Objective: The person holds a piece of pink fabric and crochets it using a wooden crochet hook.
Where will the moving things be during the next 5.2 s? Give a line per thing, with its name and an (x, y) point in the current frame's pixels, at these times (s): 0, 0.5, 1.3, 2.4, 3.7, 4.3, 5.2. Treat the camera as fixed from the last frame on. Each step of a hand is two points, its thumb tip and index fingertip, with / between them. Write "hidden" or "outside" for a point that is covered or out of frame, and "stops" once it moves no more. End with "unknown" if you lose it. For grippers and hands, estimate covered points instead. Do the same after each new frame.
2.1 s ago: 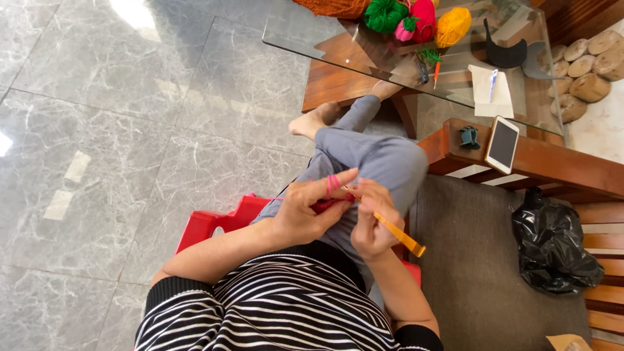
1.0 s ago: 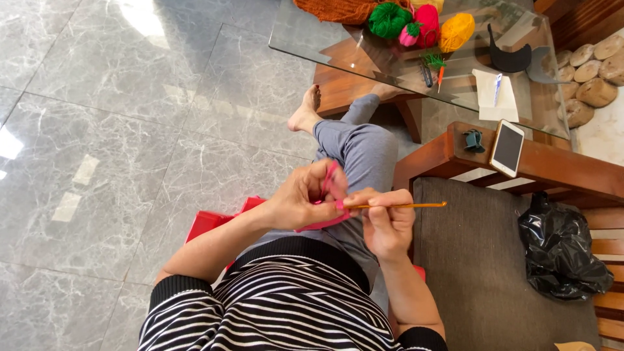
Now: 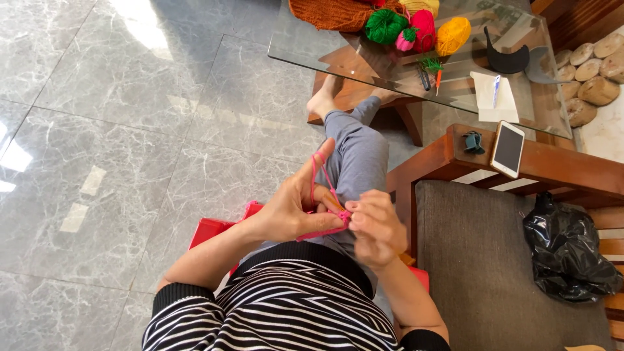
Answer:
orange crochet hook: (363, 224) (363, 240) (405, 234) (365, 224) (404, 246) (400, 255) (391, 224)
pink crocheted fabric: (330, 226) (331, 225) (328, 227) (323, 208) (314, 235) (314, 234) (328, 236)
left hand: (346, 227)/(331, 141) (347, 223)/(326, 143) (344, 228)/(354, 163) (349, 210)/(341, 160) (335, 227)/(355, 180) (334, 224)/(353, 180) (349, 229)/(357, 185)
right hand: (352, 221)/(351, 219) (348, 219)/(348, 221) (383, 226)/(382, 224) (350, 209)/(352, 206) (386, 241)/(382, 233) (382, 248)/(380, 240) (374, 219)/(375, 219)

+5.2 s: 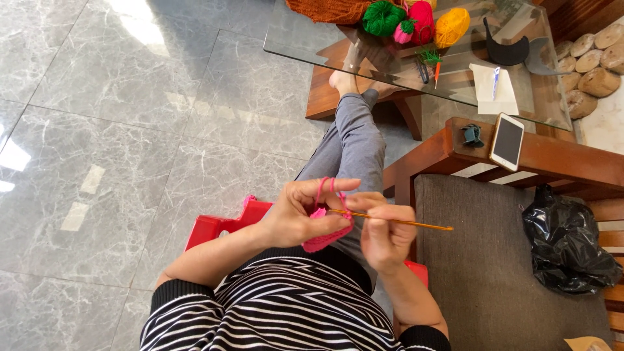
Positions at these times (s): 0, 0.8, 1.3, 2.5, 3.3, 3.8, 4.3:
orange crochet hook: (390, 219) (422, 223) (407, 217) (406, 214) (401, 217) (357, 251) (377, 254)
pink crocheted fabric: (327, 232) (344, 256) (334, 247) (313, 240) (312, 240) (314, 235) (317, 233)
left hand: (348, 225)/(356, 181) (325, 203)/(334, 149) (350, 243)/(336, 147) (347, 225)/(358, 166) (341, 219)/(357, 171) (345, 207)/(346, 158) (341, 219)/(350, 166)
right hand: (374, 215)/(374, 215) (415, 227)/(408, 223) (384, 206)/(379, 233) (390, 215)/(385, 210) (379, 217)/(377, 214) (341, 221)/(343, 220) (352, 233)/(354, 228)

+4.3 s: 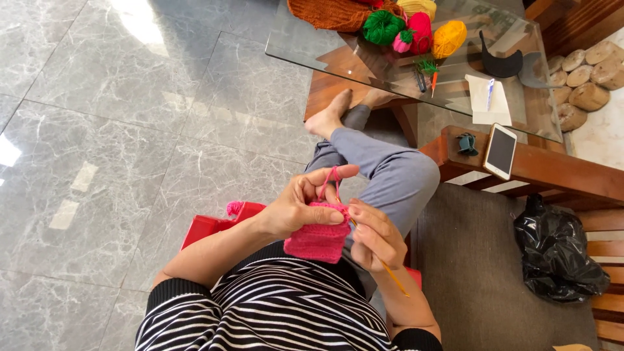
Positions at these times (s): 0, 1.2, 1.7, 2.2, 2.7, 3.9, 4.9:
orange crochet hook: (378, 257) (405, 218) (398, 221) (393, 213) (388, 233) (400, 218) (373, 240)
pink crocheted fabric: (318, 236) (340, 234) (334, 232) (332, 224) (336, 221) (320, 238) (325, 238)
left hand: (343, 222)/(352, 170) (338, 219)/(323, 217) (331, 207)/(325, 124) (328, 192)/(331, 134) (353, 236)/(350, 162) (334, 229)/(352, 204) (344, 232)/(329, 144)
right hand: (353, 236)/(355, 231) (393, 223)/(389, 224) (385, 225)/(383, 223) (380, 217)/(379, 215) (368, 220)/(366, 226) (387, 221)/(384, 219) (349, 227)/(350, 229)

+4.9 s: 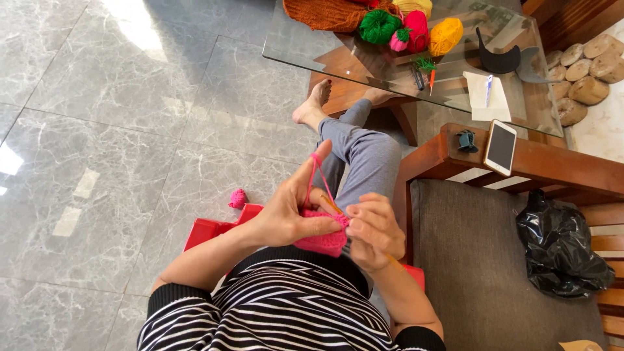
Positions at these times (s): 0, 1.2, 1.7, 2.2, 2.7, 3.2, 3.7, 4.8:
orange crochet hook: (371, 239) (400, 237) (393, 221) (392, 217) (376, 238) (402, 209) (400, 215) (366, 240)
pink crocheted fabric: (323, 237) (316, 235) (301, 247) (334, 222) (338, 217) (329, 228) (321, 234) (324, 232)
left hand: (342, 231)/(325, 143) (334, 227)/(349, 159) (318, 241)/(360, 199) (352, 222)/(338, 158) (355, 226)/(354, 170) (348, 225)/(358, 184) (342, 227)/(356, 185) (348, 222)/(351, 167)
right hand: (347, 226)/(348, 228) (382, 231)/(379, 226) (381, 230)/(375, 223) (372, 214)/(371, 212) (361, 221)/(367, 224) (393, 212)/(387, 209) (382, 220)/(379, 217) (351, 226)/(353, 226)

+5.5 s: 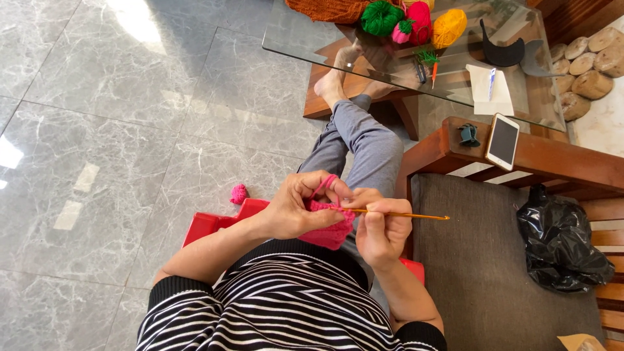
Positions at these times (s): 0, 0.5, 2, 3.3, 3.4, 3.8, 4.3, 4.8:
orange crochet hook: (394, 214) (410, 216) (389, 237) (397, 217) (392, 207) (402, 204) (398, 231) (362, 236)
pink crocheted fabric: (328, 226) (327, 226) (328, 225) (338, 216) (336, 216) (328, 219) (324, 218) (330, 216)
left hand: (349, 219)/(352, 194) (345, 217)/(348, 192) (350, 210)/(349, 199) (354, 226)/(357, 166) (353, 225)/(360, 172) (342, 221)/(355, 182) (339, 213)/(352, 186) (348, 215)/(350, 169)
right hand: (374, 209)/(374, 210) (394, 216)/(389, 215) (371, 226)/(368, 222) (378, 214)/(377, 211) (385, 211)/(382, 206) (393, 210)/(387, 206) (367, 225)/(368, 219) (347, 221)/(349, 221)

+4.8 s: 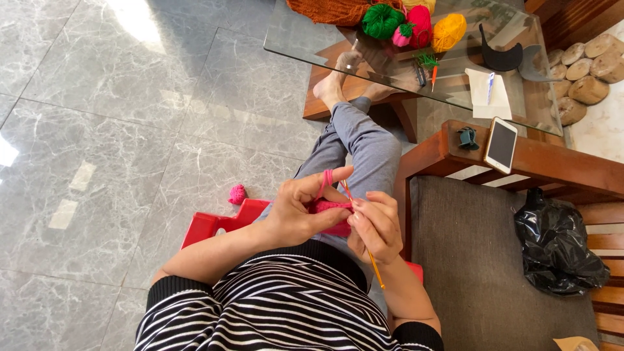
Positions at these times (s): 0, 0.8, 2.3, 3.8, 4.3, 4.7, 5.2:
orange crochet hook: (364, 237) (402, 209) (393, 214) (410, 242) (372, 243) (394, 242) (410, 246)
pink crocheted fabric: (332, 216) (332, 223) (344, 231) (347, 228) (339, 223) (343, 227) (337, 230)
left hand: (350, 216)/(353, 170) (344, 219)/(352, 194) (346, 250)/(368, 193) (364, 231)/(371, 188) (363, 231)/(360, 182) (355, 230)/(360, 198) (351, 231)/(362, 209)
right hand: (349, 221)/(351, 221) (385, 209)/(386, 211) (382, 219)/(379, 217) (375, 229)/(377, 228) (362, 230)/(358, 234) (375, 236)/(374, 231) (392, 240)/(389, 237)

